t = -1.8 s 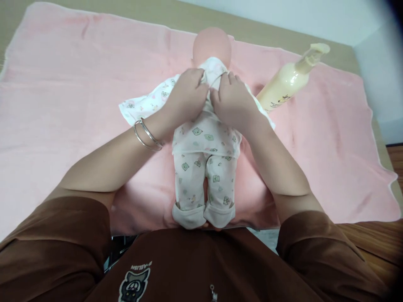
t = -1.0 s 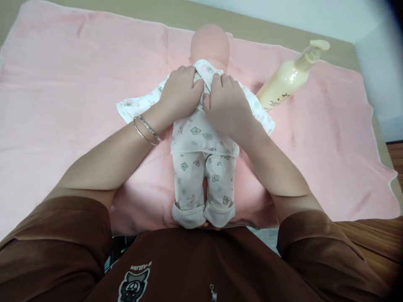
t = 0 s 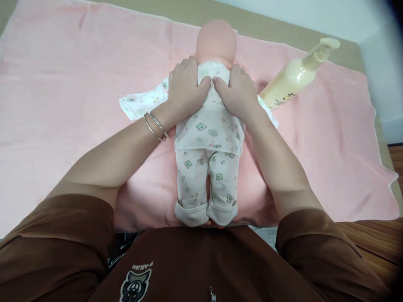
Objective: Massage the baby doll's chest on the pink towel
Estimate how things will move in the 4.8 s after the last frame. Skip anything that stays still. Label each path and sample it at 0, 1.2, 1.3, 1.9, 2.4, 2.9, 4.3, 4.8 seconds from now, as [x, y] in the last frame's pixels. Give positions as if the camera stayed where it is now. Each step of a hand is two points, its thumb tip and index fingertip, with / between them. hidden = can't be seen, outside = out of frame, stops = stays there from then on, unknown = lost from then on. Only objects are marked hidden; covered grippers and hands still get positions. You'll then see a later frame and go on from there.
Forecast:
left hand: [205, 77]/[205, 76] [202, 79]/[202, 77] [202, 79]/[201, 76] [205, 78]/[206, 76] [205, 77]/[205, 75] [206, 78]/[207, 77] [203, 82]/[206, 93] [202, 79]/[205, 78]
right hand: [218, 77]/[225, 80] [217, 77]/[225, 79] [217, 78]/[225, 79] [217, 75]/[225, 79] [216, 76]/[225, 80] [215, 76]/[224, 82] [216, 77]/[224, 82] [221, 83]/[221, 95]

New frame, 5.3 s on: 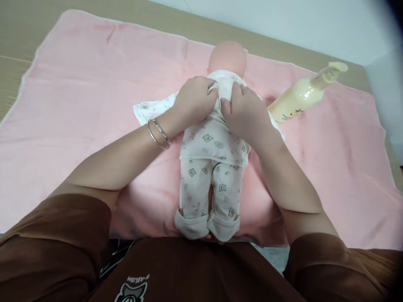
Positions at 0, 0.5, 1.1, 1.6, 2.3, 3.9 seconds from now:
left hand: [213, 90]/[216, 101] [217, 95]/[219, 104] [218, 91]/[221, 97] [214, 89]/[217, 94] [212, 87]/[211, 92] [215, 87]/[212, 91]
right hand: [225, 97]/[229, 95] [228, 88]/[231, 93] [226, 94]/[230, 98] [223, 99]/[228, 96] [225, 88]/[232, 92] [232, 100]/[230, 77]

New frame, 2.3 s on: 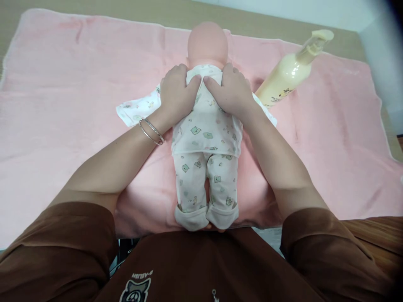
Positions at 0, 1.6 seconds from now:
right hand: [207, 76]/[217, 79] [214, 88]/[209, 63]

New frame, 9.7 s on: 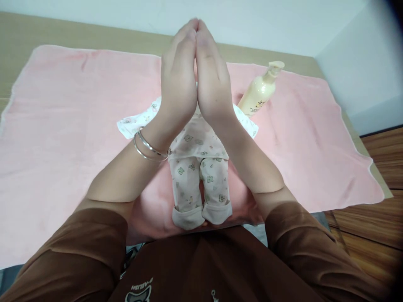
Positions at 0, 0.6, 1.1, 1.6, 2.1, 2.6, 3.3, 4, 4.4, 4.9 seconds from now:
left hand: [187, 41]/[208, 55] [191, 85]/[192, 89] [185, 95]/[188, 92] [185, 94]/[187, 93] [183, 95]/[187, 93] [185, 94]/[188, 92] [195, 104]/[196, 108] [194, 102]/[194, 107] [190, 94]/[190, 101] [191, 98]/[192, 107]
right hand: [201, 34]/[181, 29] [202, 83]/[193, 86] [210, 93]/[202, 93] [194, 112]/[188, 96] [192, 117]/[183, 101] [192, 113]/[190, 98] [199, 93]/[206, 96] [199, 94]/[205, 97] [198, 102]/[202, 104] [196, 99]/[204, 101]

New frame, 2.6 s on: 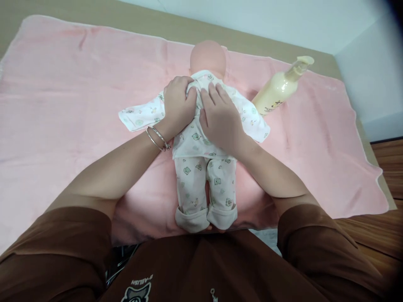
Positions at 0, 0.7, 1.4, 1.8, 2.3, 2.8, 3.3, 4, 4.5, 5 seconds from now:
left hand: [196, 86]/[199, 83] [206, 97]/[207, 103] [206, 95]/[204, 101] [202, 87]/[199, 93] [203, 91]/[202, 100] [202, 86]/[199, 89] [203, 85]/[199, 84] [207, 96]/[203, 97] [205, 91]/[198, 90] [203, 92]/[200, 103]
right hand: [203, 108]/[201, 90] [212, 86]/[217, 89] [212, 87]/[216, 90] [210, 96]/[213, 99] [208, 92]/[215, 95] [208, 86]/[216, 96] [208, 88]/[217, 92] [207, 89]/[216, 93] [210, 93]/[215, 103] [214, 96]/[215, 102]

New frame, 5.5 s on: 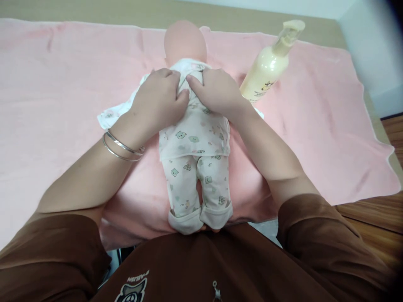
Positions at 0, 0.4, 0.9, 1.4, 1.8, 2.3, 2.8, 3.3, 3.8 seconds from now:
left hand: [182, 91]/[183, 96] [175, 84]/[168, 94] [180, 80]/[182, 88] [179, 77]/[173, 96] [182, 75]/[182, 79] [178, 78]/[179, 80] [179, 77]/[182, 80] [180, 77]/[181, 79] [180, 77]/[183, 82]
right hand: [191, 74]/[200, 92] [187, 82]/[198, 84] [189, 78]/[200, 90] [188, 88]/[197, 87] [184, 75]/[199, 82] [187, 78]/[199, 78] [195, 83]/[195, 59] [199, 84]/[194, 50] [198, 86]/[183, 64]

